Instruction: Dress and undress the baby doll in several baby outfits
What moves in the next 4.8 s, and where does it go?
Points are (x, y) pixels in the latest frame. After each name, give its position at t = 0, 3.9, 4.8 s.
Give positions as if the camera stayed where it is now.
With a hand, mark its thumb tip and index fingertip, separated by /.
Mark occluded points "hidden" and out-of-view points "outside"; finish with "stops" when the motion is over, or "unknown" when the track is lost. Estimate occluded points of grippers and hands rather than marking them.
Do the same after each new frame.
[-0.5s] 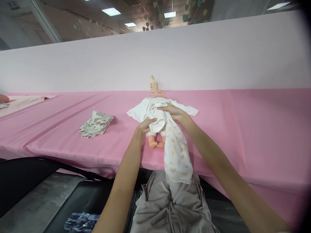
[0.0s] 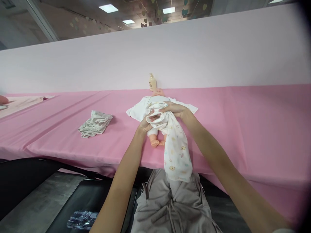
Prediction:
right hand: (158, 113)/(153, 108) (154, 109)/(146, 97) (152, 118)/(145, 115)

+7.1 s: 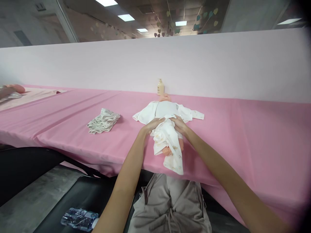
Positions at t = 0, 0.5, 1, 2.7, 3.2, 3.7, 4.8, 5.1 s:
white patterned baby pants: (168, 140) (166, 137) (168, 137) (166, 135) (167, 135) (168, 136) (166, 133) (166, 132)
left hand: (167, 119)/(167, 123) (162, 120)/(164, 118) (168, 126)/(167, 122) (167, 121)/(167, 118) (170, 127)/(169, 121) (168, 121)/(168, 119) (166, 124)/(165, 112) (167, 122)/(166, 113)
right hand: (168, 119)/(169, 116) (163, 124)/(162, 120) (167, 119)/(167, 117) (168, 122)/(167, 119) (169, 123)/(168, 119) unknown

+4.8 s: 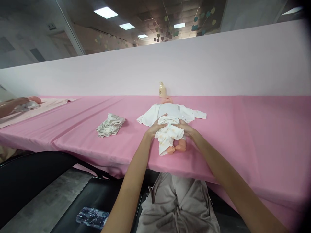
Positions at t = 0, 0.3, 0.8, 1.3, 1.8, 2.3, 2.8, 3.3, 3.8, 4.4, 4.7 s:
left hand: (169, 125)/(167, 114) (169, 123)/(168, 114) (169, 121)/(170, 120) (168, 131)/(171, 117) (170, 127)/(171, 122) (170, 123)/(172, 123) (171, 132)/(172, 124) (171, 127)/(173, 123) (168, 133)/(171, 125) (170, 128)/(171, 124) (167, 133)/(171, 125)
right hand: (171, 126)/(169, 120) (170, 122)/(169, 119) (170, 127)/(169, 121) (179, 129)/(171, 123) (175, 129)/(171, 121) (174, 131)/(168, 122) unknown

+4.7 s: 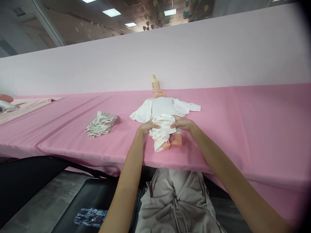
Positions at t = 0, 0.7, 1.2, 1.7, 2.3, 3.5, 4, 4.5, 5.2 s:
left hand: (161, 129)/(165, 120) (164, 124)/(165, 120) (161, 131)/(166, 121) (162, 132)/(166, 121) (162, 126)/(164, 121) (162, 131)/(165, 124) (163, 125)/(165, 121) (162, 122)/(158, 124) (163, 130)/(167, 123)
right hand: (170, 128)/(161, 120) (167, 125)/(162, 119) (168, 128)/(161, 119) (166, 123)/(161, 117) (168, 123)/(164, 115) (166, 121)/(163, 120) (165, 115)/(163, 116) (176, 117)/(173, 111) (170, 115)/(173, 105)

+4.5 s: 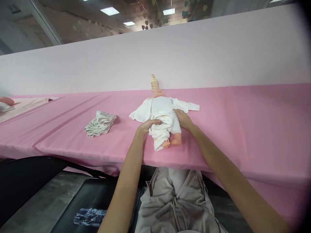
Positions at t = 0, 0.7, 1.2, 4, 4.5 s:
white patterned baby pants: (161, 129) (163, 130) (165, 132) (166, 123) (166, 133)
left hand: (161, 121)/(157, 123) (162, 129)/(166, 123) (158, 139)/(167, 128) (174, 138)/(175, 142) (174, 125)/(180, 123)
right hand: (175, 117)/(173, 111) (169, 114)/(172, 104) (169, 114)/(166, 109) unknown

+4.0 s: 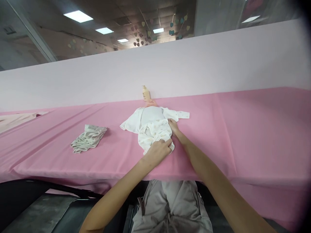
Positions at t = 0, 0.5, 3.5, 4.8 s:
white patterned baby pants: (155, 133) (157, 143) stops
left hand: (163, 148)/(164, 153) (162, 135)/(168, 133) (141, 128)/(138, 131) (145, 130)/(143, 132)

